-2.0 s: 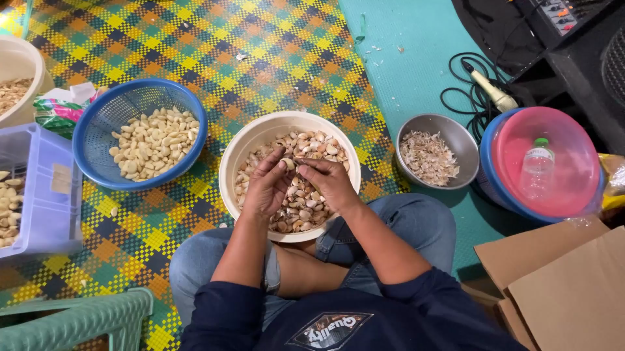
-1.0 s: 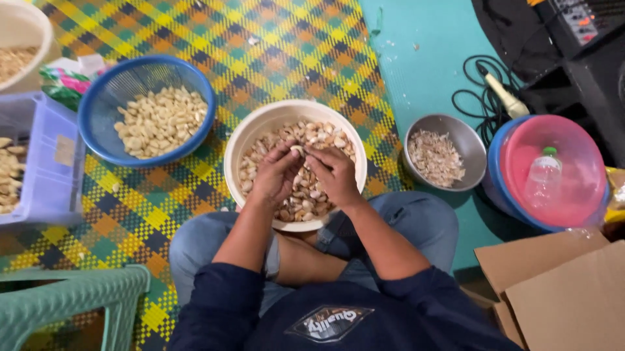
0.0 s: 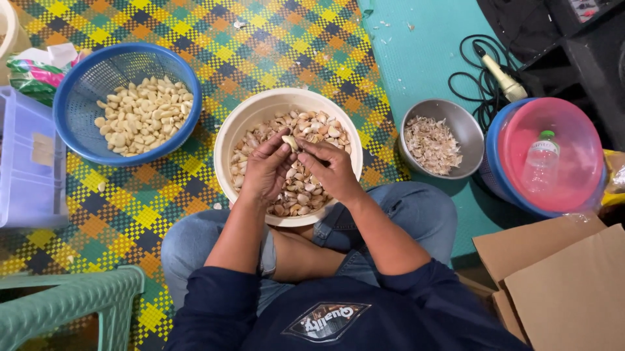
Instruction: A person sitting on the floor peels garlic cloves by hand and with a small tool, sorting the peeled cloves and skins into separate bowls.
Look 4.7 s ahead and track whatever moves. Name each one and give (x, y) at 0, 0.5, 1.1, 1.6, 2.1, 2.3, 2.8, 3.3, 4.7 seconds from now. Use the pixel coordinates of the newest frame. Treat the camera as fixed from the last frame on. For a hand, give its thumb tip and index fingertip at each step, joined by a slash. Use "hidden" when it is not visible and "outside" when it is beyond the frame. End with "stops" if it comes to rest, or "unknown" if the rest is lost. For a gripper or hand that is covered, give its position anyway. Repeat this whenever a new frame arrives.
small knife with yellow-wrapped red handle: (301, 148) (300, 150) (301, 149) (304, 143) (299, 150) (301, 147) (305, 141) (312, 139) (322, 139)
left hand: (287, 148)/(285, 133) (289, 149)/(286, 136) (292, 150)/(290, 136) (288, 149)/(287, 132) (289, 149)/(287, 135) (289, 150)/(287, 136) (291, 151)/(290, 136) (300, 169)/(301, 156) (170, 116)/(154, 94)
right hand: (295, 157)/(298, 142) (301, 158)/(298, 146) (302, 154)/(299, 145) (304, 148)/(304, 141) (298, 158)/(299, 147) (299, 154)/(295, 144) (308, 143)/(306, 138) (312, 143)/(311, 139) (320, 143)/(318, 136)

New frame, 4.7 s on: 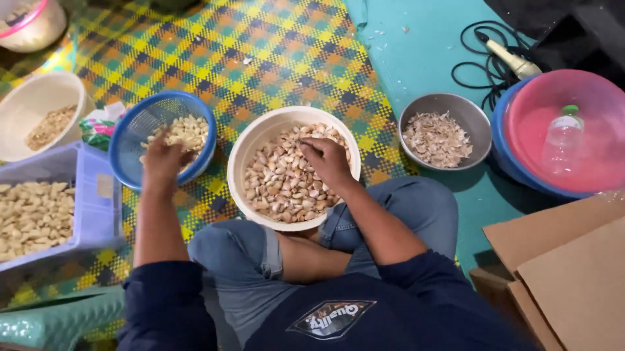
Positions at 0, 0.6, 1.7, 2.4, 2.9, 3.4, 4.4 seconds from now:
small knife with yellow-wrapped red handle: (304, 143) (308, 135) (317, 132) (318, 134) (314, 139) (305, 168) (287, 160)
left hand: (177, 142)/(165, 126) (274, 160)/(268, 144) (290, 160)/(296, 147) (292, 180)/(292, 162) (299, 187)/(299, 171) (315, 180)/(314, 169) (298, 165)/(295, 165)
right hand: (301, 148)/(301, 142) (304, 140)/(306, 134) (311, 135)/(312, 130) (313, 137)/(312, 131) (301, 141)/(312, 117) (288, 155)/(300, 127) (389, 123)/(406, 100)

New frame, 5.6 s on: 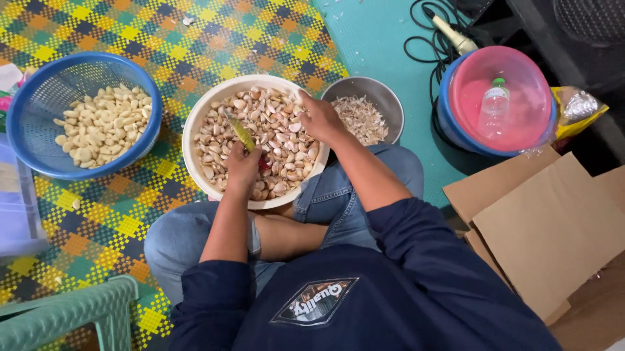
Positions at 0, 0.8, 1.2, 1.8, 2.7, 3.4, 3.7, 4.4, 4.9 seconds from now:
small knife with yellow-wrapped red handle: (244, 137) (245, 137) (247, 136) (249, 135) (248, 139) (298, 123) (298, 123) (264, 180) (271, 136)
left hand: (255, 145)/(253, 146) (255, 145)/(252, 146) (256, 145)/(254, 144) (257, 146)/(255, 146) (257, 147)/(254, 148) (274, 157)/(269, 147) (207, 138)/(201, 133) (203, 138)/(199, 135) (204, 137)/(204, 134)
right hand: (297, 116)/(299, 92) (310, 113)/(323, 93) (325, 96)/(340, 79) (316, 115)/(324, 95) (287, 145)/(280, 146) (277, 124)/(281, 132) (285, 122)/(289, 126) (268, 189)/(258, 184) (268, 147)/(262, 131)

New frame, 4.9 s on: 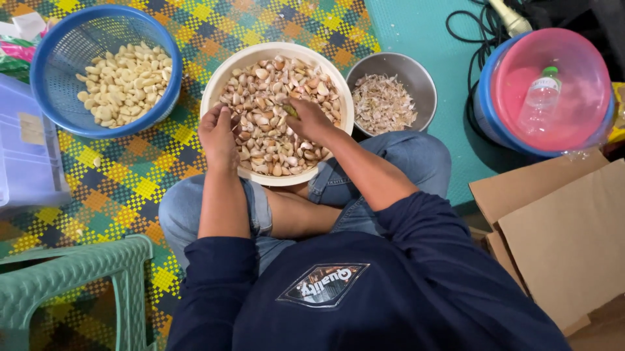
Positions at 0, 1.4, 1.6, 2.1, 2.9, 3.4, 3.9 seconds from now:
small knife with yellow-wrapped red handle: (291, 111) (288, 122) (288, 124) (312, 113) (309, 121) stops
left hand: (223, 108)/(223, 105) (237, 112)/(237, 107) (239, 113)/(238, 109) (264, 121)/(264, 112) (267, 130)/(266, 121) (254, 108)/(257, 104) (239, 109)/(232, 102)
right hand: (287, 123)/(282, 105) (288, 132)/(283, 121) (286, 132)/(282, 120) (296, 115)/(296, 106) (300, 124)/(304, 111) stops

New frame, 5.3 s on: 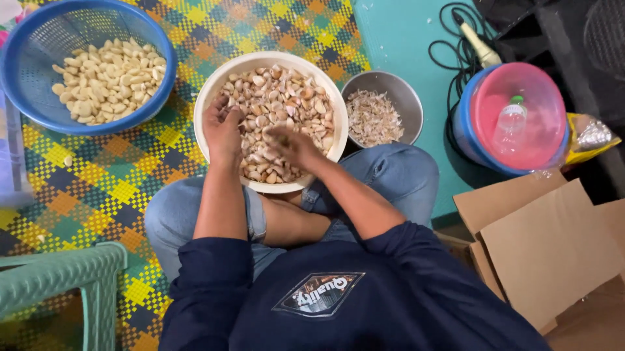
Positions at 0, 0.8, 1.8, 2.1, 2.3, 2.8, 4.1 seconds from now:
small knife with yellow-wrapped red handle: (281, 141) (313, 120) (309, 118) (316, 117) (317, 117) (332, 103) (342, 100)
left hand: (235, 107)/(224, 98) (240, 112)/(232, 104) (247, 112)/(249, 113) (245, 111)/(251, 114) (263, 122)/(261, 118) (283, 132)/(273, 116) (246, 121)/(243, 91)
right hand: (268, 148)/(265, 132) (299, 120)/(304, 115) (298, 121)/(305, 110) (306, 114)/(311, 104) (311, 110)/(314, 107) (339, 91)/(333, 90) (351, 88)/(345, 85)

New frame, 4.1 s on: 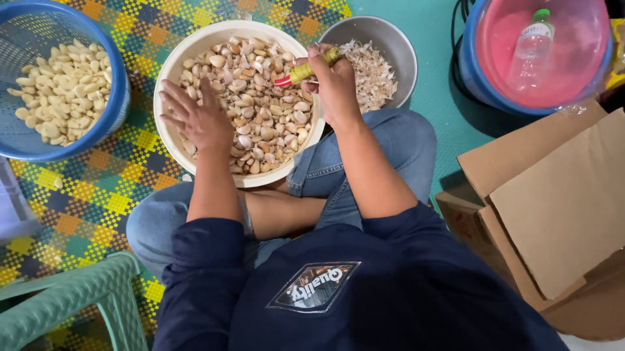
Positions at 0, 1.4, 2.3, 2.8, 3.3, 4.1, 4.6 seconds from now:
small knife with yellow-wrapped red handle: (307, 69) (306, 64) (293, 88) (273, 82) (247, 101) (244, 106) (240, 108)
left hand: (214, 108)/(202, 74) (274, 113)/(264, 106) (219, 99)/(212, 85) (223, 99)/(217, 85) (224, 100)/(218, 91) (223, 99)/(219, 91) (227, 100)/(223, 93)
right hand: (313, 53)/(308, 49) (312, 42)/(310, 46) (264, 89)/(277, 71) (269, 91)/(263, 72) (248, 111)/(241, 96) (243, 116)/(237, 101) (243, 119)/(235, 103)

